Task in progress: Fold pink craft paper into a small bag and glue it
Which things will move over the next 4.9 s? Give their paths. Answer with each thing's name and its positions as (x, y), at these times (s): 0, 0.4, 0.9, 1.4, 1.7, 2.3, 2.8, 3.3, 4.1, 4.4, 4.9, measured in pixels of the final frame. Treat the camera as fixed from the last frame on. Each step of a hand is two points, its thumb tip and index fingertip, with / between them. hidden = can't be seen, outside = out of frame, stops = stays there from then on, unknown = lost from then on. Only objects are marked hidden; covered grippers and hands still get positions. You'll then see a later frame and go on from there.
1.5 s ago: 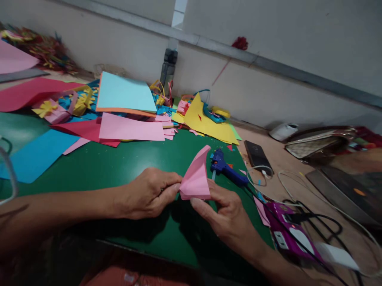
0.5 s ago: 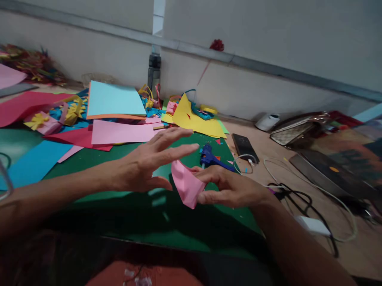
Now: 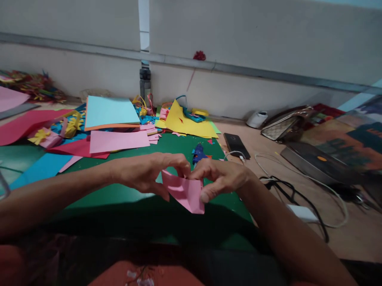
folded pink paper bag: (185, 191) (180, 185) (175, 161) (174, 176) (173, 178) (177, 183) (177, 185) (177, 185) (175, 179) (175, 182) (179, 181)
left hand: (170, 197)/(187, 180) (175, 183)/(173, 185) (171, 165)/(170, 169) (176, 163)/(176, 166) (178, 170)/(176, 175) (182, 172)/(182, 179) (183, 172)/(182, 181) (176, 171)/(178, 178) (176, 161)/(171, 169) (180, 165)/(183, 164) (177, 160)/(184, 168)
right hand: (203, 204)/(202, 200) (190, 171)/(181, 163) (186, 164)/(187, 158) (185, 170)/(181, 175) (180, 174)/(178, 176) (182, 170)/(186, 173) (184, 169)/(188, 175) (184, 168)/(188, 175) (191, 159)/(188, 160) (189, 161)/(186, 162) (190, 159)/(185, 161)

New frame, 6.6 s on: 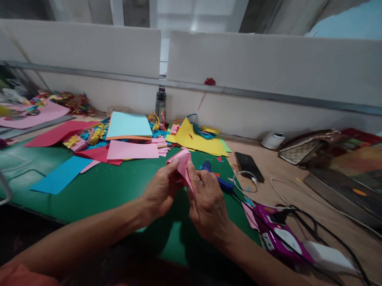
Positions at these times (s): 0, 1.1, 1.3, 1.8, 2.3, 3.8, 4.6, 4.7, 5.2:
folded pink paper bag: (183, 166) (184, 166) (184, 167) (183, 168) (183, 169) (190, 184) (190, 187) stops
left hand: (184, 158)/(187, 161) (184, 163)/(193, 165) (182, 164)/(192, 167) (180, 166)/(190, 168) (179, 167)/(189, 170) (193, 179)/(197, 184) (197, 179)/(199, 178) (197, 179)/(199, 177) (198, 182)/(201, 182)
right hand: (189, 185)/(187, 158) (195, 181)/(186, 161) (195, 181)/(186, 161) (193, 182)/(186, 163) (192, 182)/(186, 164) (205, 172)/(207, 177) (199, 175)/(200, 169) (199, 175)/(201, 169) (203, 177)/(207, 169)

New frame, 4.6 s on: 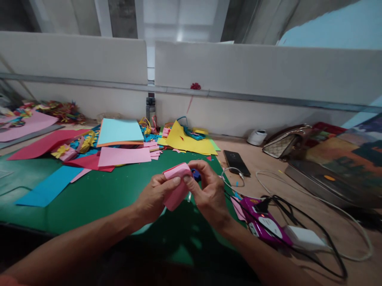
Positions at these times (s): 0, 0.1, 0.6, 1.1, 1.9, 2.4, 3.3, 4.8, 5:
folded pink paper bag: (177, 185) (178, 185) (179, 186) (182, 189) (175, 183) (171, 183) (166, 181) (172, 182) (171, 183)
left hand: (183, 177)/(186, 176) (183, 177)/(186, 175) (184, 179)/(188, 180) (188, 185)/(189, 182) (185, 179)/(186, 177) (178, 176)/(178, 179) (169, 177)/(173, 166) (165, 182)/(157, 181) (165, 179)/(157, 182)
right hand: (185, 173)/(187, 167) (185, 173)/(187, 168) (187, 174)/(192, 166) (190, 172)/(191, 165) (185, 172)/(190, 165) (191, 167)/(187, 164) (181, 173)/(177, 169) (180, 184)/(175, 185) (179, 188)/(176, 187)

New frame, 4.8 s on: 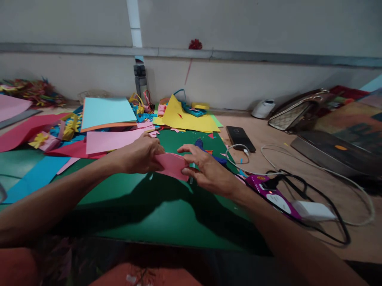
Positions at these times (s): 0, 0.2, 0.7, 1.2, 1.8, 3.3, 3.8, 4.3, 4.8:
folded pink paper bag: (173, 166) (171, 167) (174, 167) (174, 155) (168, 158) (173, 159) (177, 164) (167, 162) (167, 161)
left hand: (164, 166)/(155, 166) (164, 164)/(154, 168) (165, 165)/(159, 170) (172, 164)/(169, 169) (178, 199)/(184, 191) (174, 171)/(174, 174) (173, 167)/(172, 173) (161, 166)/(164, 169) (161, 168)/(165, 169)
right hand: (182, 168)/(176, 169) (181, 171)/(177, 171) (183, 172)/(173, 165) (180, 164)/(178, 167) (185, 160)/(183, 166) (179, 167)/(173, 164) (185, 153)/(182, 150) (224, 156)/(223, 152) (223, 163)/(208, 154)

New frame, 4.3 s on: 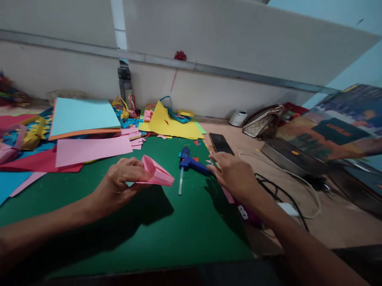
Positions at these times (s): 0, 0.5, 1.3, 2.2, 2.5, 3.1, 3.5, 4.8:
folded pink paper bag: (155, 174) (154, 173) (151, 170) (149, 167) stops
blue hot glue gun: (188, 161) (186, 160) (204, 173) (198, 178) (195, 180) (193, 179) hidden hidden
left hand: (149, 180)/(152, 182) (148, 181)/(152, 182) (149, 175)/(150, 179) (141, 174)/(144, 182) (146, 179)/(147, 184) (148, 182)/(146, 187) (149, 185)/(147, 190) (143, 173)/(141, 181)
right hand: (209, 164)/(208, 159) (208, 169)/(194, 160) (211, 194)/(216, 210) (203, 197)/(201, 193) (201, 200)/(202, 189) (197, 198)/(196, 193) unknown

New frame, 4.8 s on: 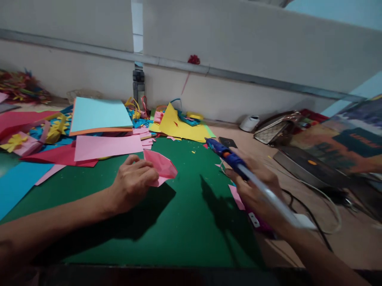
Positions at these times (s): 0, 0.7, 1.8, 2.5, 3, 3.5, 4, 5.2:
folded pink paper bag: (161, 167) (171, 179) (176, 179) (186, 179) (186, 180) (185, 180) (186, 183) (187, 182)
left hand: (156, 173)/(155, 181) (166, 180)/(155, 181) (173, 175)/(169, 180) (179, 176)/(174, 184) (180, 176)/(176, 184) (181, 176)/(173, 182) (181, 175)/(173, 186) (184, 179)/(173, 173)

